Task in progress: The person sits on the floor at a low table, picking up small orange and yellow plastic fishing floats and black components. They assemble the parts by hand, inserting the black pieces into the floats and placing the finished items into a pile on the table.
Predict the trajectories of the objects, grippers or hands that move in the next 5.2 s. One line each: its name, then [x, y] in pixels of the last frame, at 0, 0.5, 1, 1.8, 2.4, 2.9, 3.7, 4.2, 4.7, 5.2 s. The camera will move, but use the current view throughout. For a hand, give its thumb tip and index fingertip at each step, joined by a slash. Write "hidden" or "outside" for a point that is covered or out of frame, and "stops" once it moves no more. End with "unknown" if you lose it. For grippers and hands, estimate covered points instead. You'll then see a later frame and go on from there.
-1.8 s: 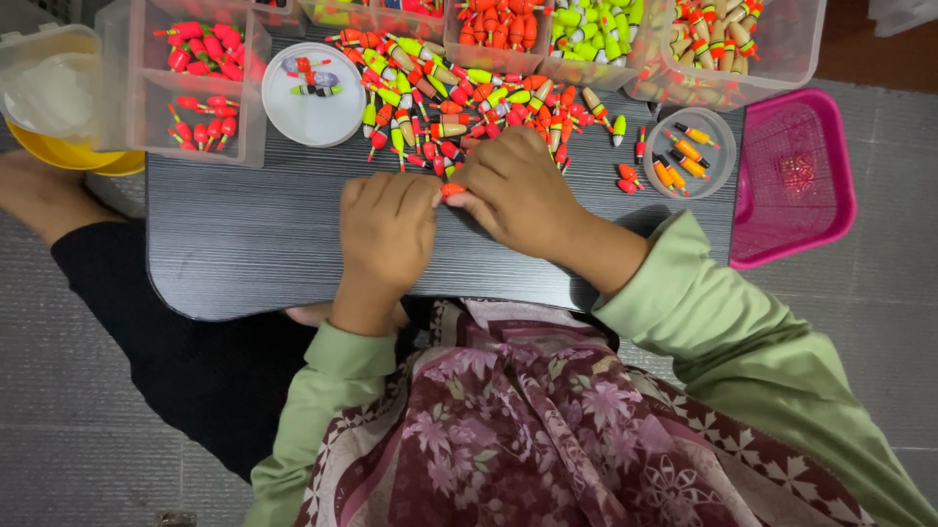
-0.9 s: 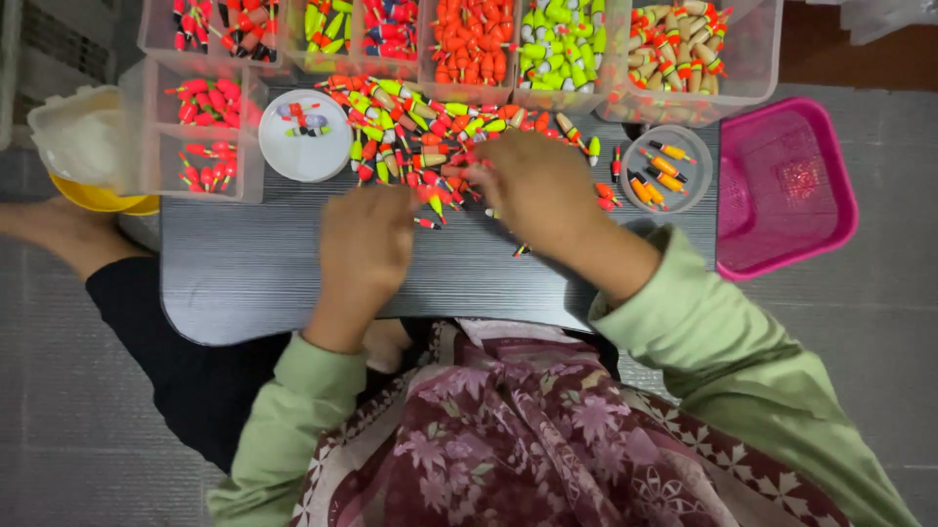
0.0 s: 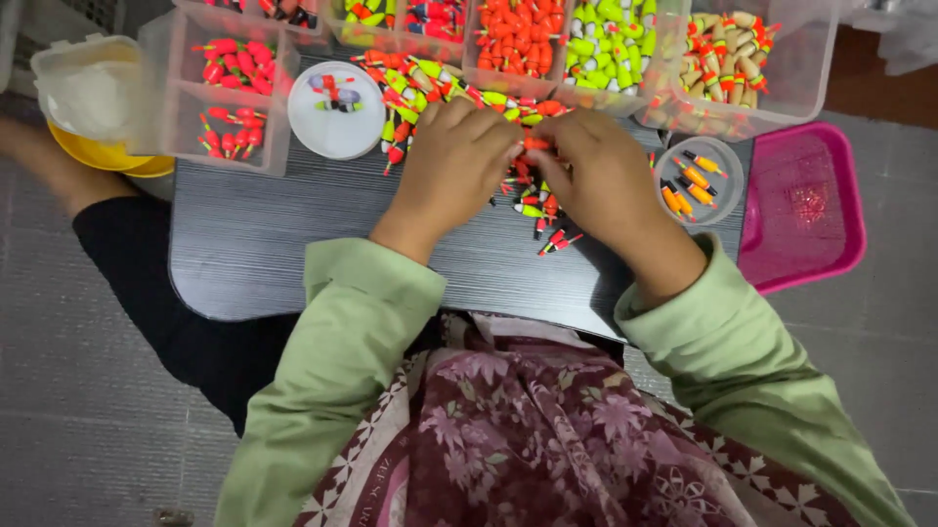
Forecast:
small orange fishing float: [536, 143] [528, 135] [522, 137] [518, 129] [530, 134] [527, 132] [525, 132] [527, 134] [524, 115] hidden
left hand: [518, 142]/[515, 140] [502, 143]/[511, 134] [507, 138]/[507, 140] [494, 132]/[497, 132] [505, 144]/[505, 141] [496, 135]/[502, 136] [494, 133]/[505, 131] [503, 134]/[509, 130] [502, 126]/[500, 116] [522, 142]/[522, 116]
right hand: [532, 154]/[541, 134] [534, 138]/[530, 135] [537, 135]/[532, 132] [531, 141]/[528, 118] [529, 142]/[527, 125] [530, 143]/[527, 123] [519, 147]/[526, 123] [524, 143]/[529, 127] [541, 122]/[541, 110] [538, 176]/[543, 148]

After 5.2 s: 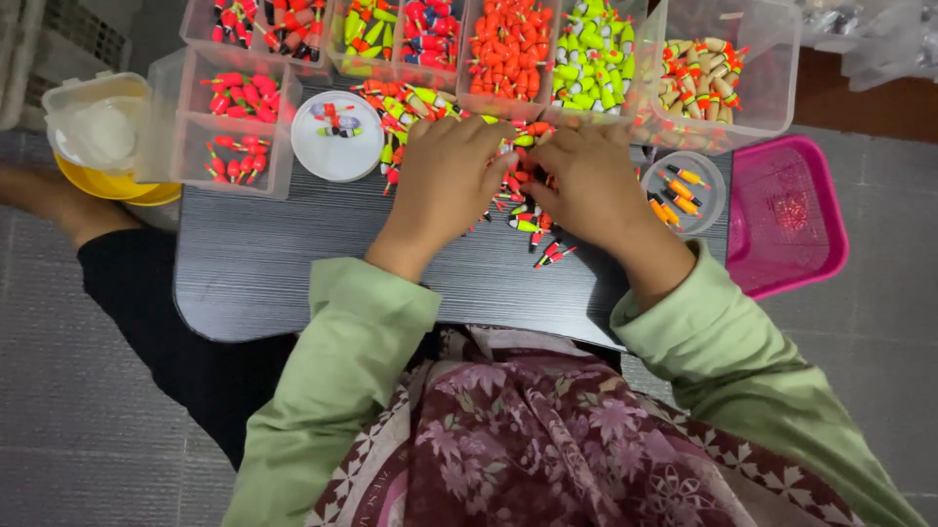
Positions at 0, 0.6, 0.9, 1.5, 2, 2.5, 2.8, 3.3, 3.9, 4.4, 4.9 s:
left hand: [513, 160]/[512, 136] [502, 157]/[500, 151] [507, 159]/[507, 146] [521, 165]/[508, 161] [526, 162]/[514, 140] [528, 160]/[506, 150] [513, 153]/[514, 147] [476, 181]/[469, 171] [494, 204]/[484, 198] [485, 202]/[475, 194] [479, 204]/[475, 189]
right hand: [530, 191]/[533, 165] [520, 169]/[518, 148] [522, 160]/[524, 155] [533, 149]/[533, 165] [533, 147]/[535, 162] [534, 146]/[537, 163] [534, 143]/[539, 161] [552, 119]/[546, 83] [530, 168]/[524, 165] [492, 201]/[497, 191] [506, 202]/[503, 185]

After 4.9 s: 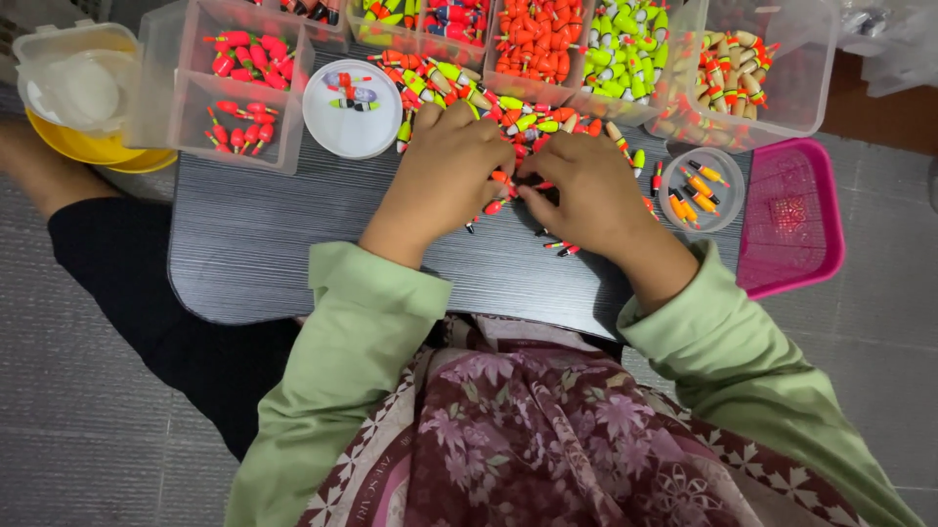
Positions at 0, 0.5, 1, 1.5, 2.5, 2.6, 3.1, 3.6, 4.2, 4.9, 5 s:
small orange fishing float: [501, 177] [519, 155] [528, 157] [536, 150] [538, 141] [536, 141] hidden hidden hidden hidden hidden
left hand: [498, 193]/[495, 177] [524, 166]/[519, 152] [537, 165]/[527, 156] [541, 159]/[524, 150] [544, 151]/[531, 142] [542, 151]/[533, 138] [513, 63]/[511, 4] [478, 118]/[478, 122] [544, 135]/[546, 119] [552, 140]/[553, 137] [552, 146]/[554, 135]
right hand: [526, 192]/[524, 174] [539, 161]/[538, 163] [551, 139]/[549, 170] [555, 133]/[553, 168] [560, 133]/[555, 153] [560, 133]/[550, 153] [601, 118]/[593, 113] [590, 123]/[591, 110] [548, 154]/[552, 137] [556, 145]/[554, 144] [557, 142]/[553, 144]

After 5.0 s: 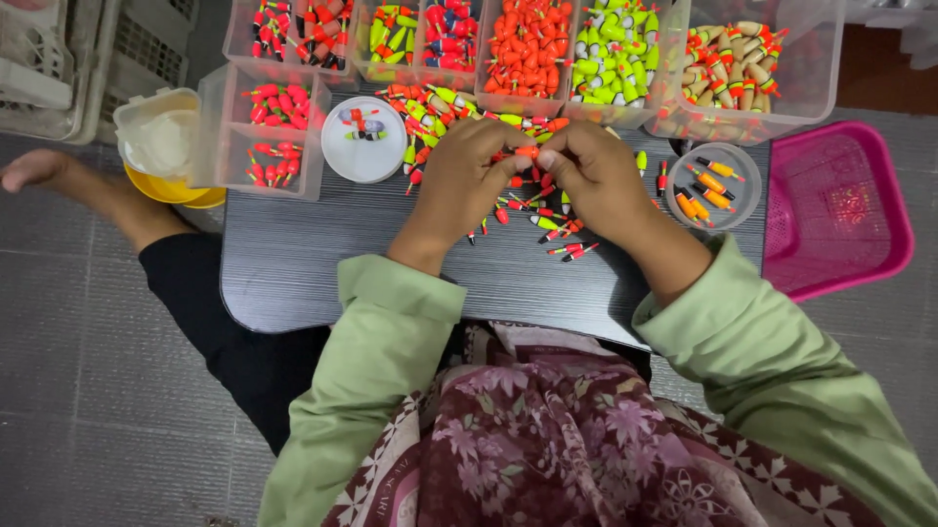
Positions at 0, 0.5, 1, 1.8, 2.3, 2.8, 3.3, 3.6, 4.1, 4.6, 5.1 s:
small orange fishing float: [526, 152] [525, 152] [524, 150] [529, 157] [473, 102] hidden hidden hidden hidden hidden hidden
small orange fishing float: hidden hidden hidden hidden hidden hidden [525, 123] [524, 136] [533, 145] [538, 141] [537, 138]
left hand: [529, 156]/[532, 145] [519, 138]/[518, 170] [528, 154]/[523, 151] [532, 162]/[531, 145] [478, 112]/[476, 96] [509, 139]/[509, 121] [528, 137]/[526, 122] [528, 146]/[530, 127] [530, 135]/[537, 152] [535, 145]/[536, 136] [535, 147]/[536, 134]
right hand: [542, 151]/[540, 153] [539, 155]/[538, 155] [540, 153]/[541, 151] [548, 145]/[544, 169] [581, 110]/[565, 126] [590, 109]/[579, 123] [557, 135]/[555, 127] [545, 148]/[543, 138] [546, 148]/[538, 145] [554, 139]/[546, 144] [554, 136]/[548, 144]

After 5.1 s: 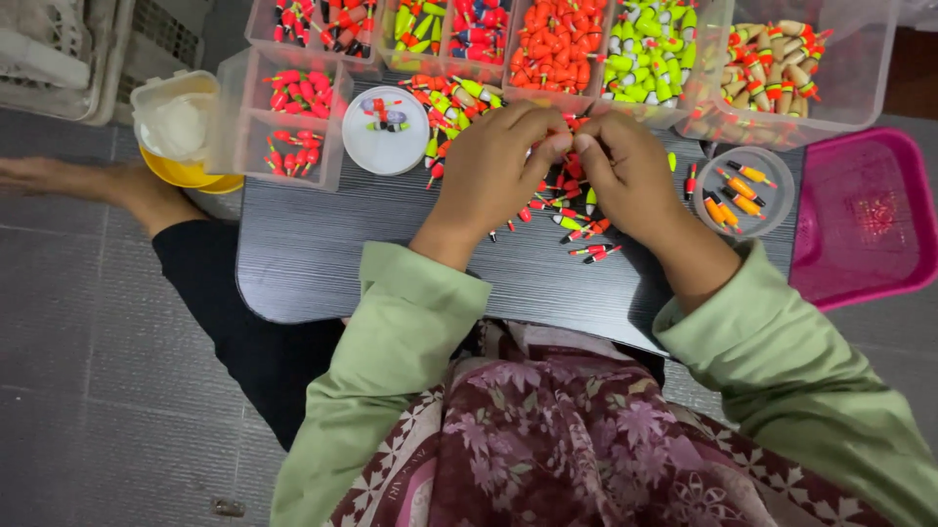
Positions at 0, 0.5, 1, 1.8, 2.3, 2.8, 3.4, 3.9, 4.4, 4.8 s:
small orange fishing float: hidden hidden hidden hidden [677, 205] [653, 189] [619, 168] [601, 151] [567, 147] [569, 150]
left hand: [563, 146]/[564, 132] [554, 142]/[553, 116] [575, 75]/[556, 80] [533, 222]/[531, 185] [680, 340]/[703, 263] [664, 306]/[675, 226] [659, 310]/[652, 229] [607, 229]/[597, 180] [574, 151]/[571, 153] [560, 147]/[565, 140]
right hand: [582, 134]/[574, 142] [588, 132]/[574, 138] [643, 103]/[634, 88] [655, 131]/[649, 127] [690, 170]/[700, 180] [673, 174]/[676, 176] [620, 181]/[634, 170] [608, 166]/[612, 139] [584, 153]/[581, 138] [591, 152]/[579, 158]

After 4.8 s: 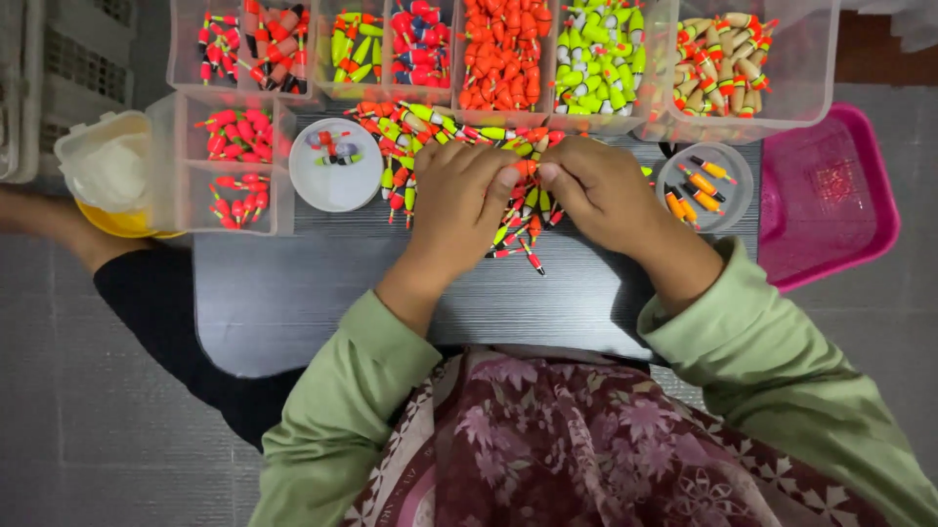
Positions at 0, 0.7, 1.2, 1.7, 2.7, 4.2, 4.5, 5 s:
small orange fishing float: [525, 170] [522, 170] [520, 171] [524, 170] [503, 189] hidden hidden hidden
left hand: [514, 172]/[520, 160] [520, 176]/[524, 158] [522, 179]/[518, 170] [524, 182]/[517, 166] [498, 190]/[498, 176] [518, 156]/[519, 159] stops
right hand: [547, 170]/[537, 174] [541, 166]/[536, 181] [538, 166]/[537, 180] [542, 158]/[543, 180] [510, 203]/[521, 204] [532, 166]/[533, 141] [524, 161]/[528, 145] [531, 153]/[533, 149]

